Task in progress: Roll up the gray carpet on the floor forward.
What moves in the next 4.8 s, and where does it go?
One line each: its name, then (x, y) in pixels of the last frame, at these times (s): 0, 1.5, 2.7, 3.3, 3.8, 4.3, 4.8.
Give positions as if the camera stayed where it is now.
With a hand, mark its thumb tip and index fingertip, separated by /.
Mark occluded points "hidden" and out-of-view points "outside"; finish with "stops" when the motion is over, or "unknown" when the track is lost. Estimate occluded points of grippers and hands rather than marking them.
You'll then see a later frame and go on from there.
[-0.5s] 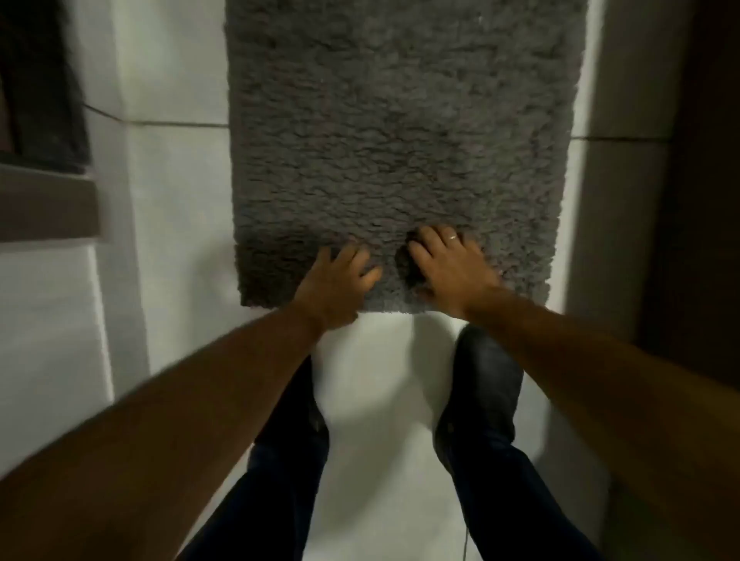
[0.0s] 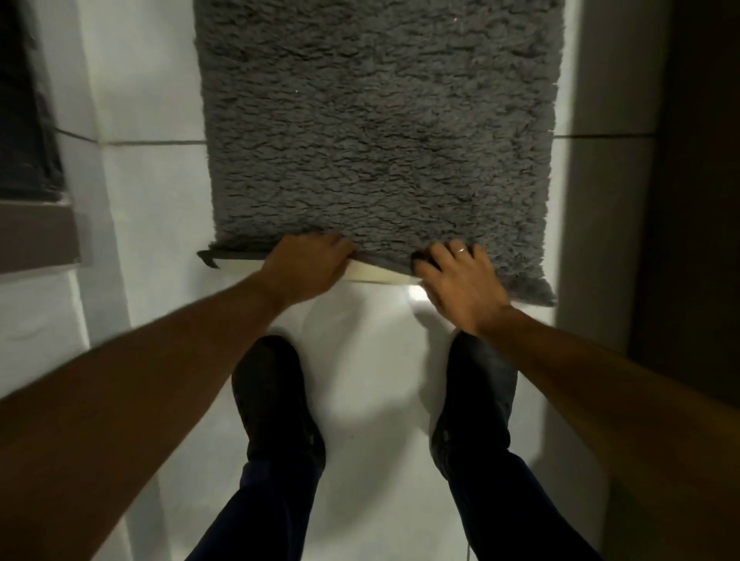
gray shaggy carpet with cream backing: (379, 145) (370, 122) (359, 115) (355, 149) (357, 129) (356, 223) (352, 199)
left hand: (347, 257)/(345, 245) (343, 266)/(329, 200) (327, 243)/(319, 171) (328, 275)/(331, 220) (321, 244)/(319, 169) (328, 299)/(326, 248) (338, 275)/(323, 186)
right hand: (429, 283)/(422, 262) (403, 243)/(422, 214) (413, 240)/(422, 163) (410, 281)/(411, 228) (399, 241)/(422, 158) (410, 299)/(417, 238) (402, 223)/(409, 147)

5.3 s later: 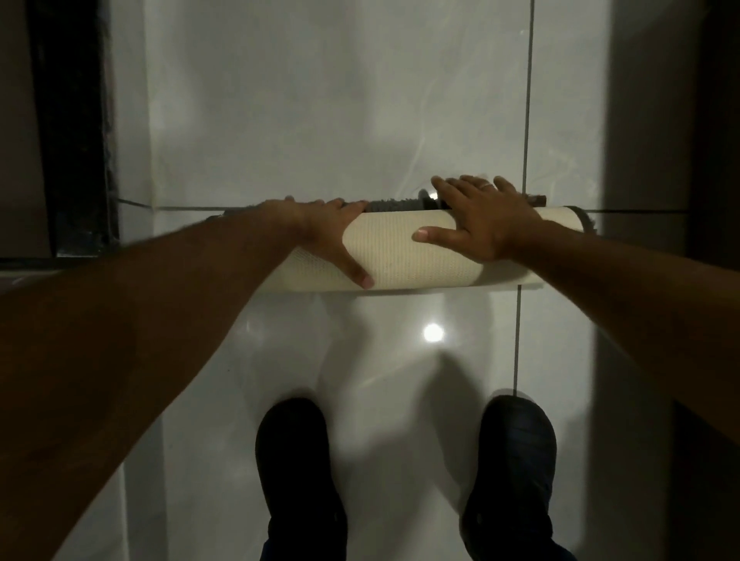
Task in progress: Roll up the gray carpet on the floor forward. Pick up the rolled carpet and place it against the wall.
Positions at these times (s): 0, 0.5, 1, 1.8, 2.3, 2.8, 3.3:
gray shaggy carpet with cream backing: (395, 246) (390, 264) (374, 125) hidden hidden hidden hidden
left hand: (373, 282)/(369, 206) (371, 302)/(357, 234) (315, 130)/(253, 156) unknown
right hand: (421, 229)/(436, 177) (368, 311)/(361, 222) (395, 216)/(423, 142) unknown

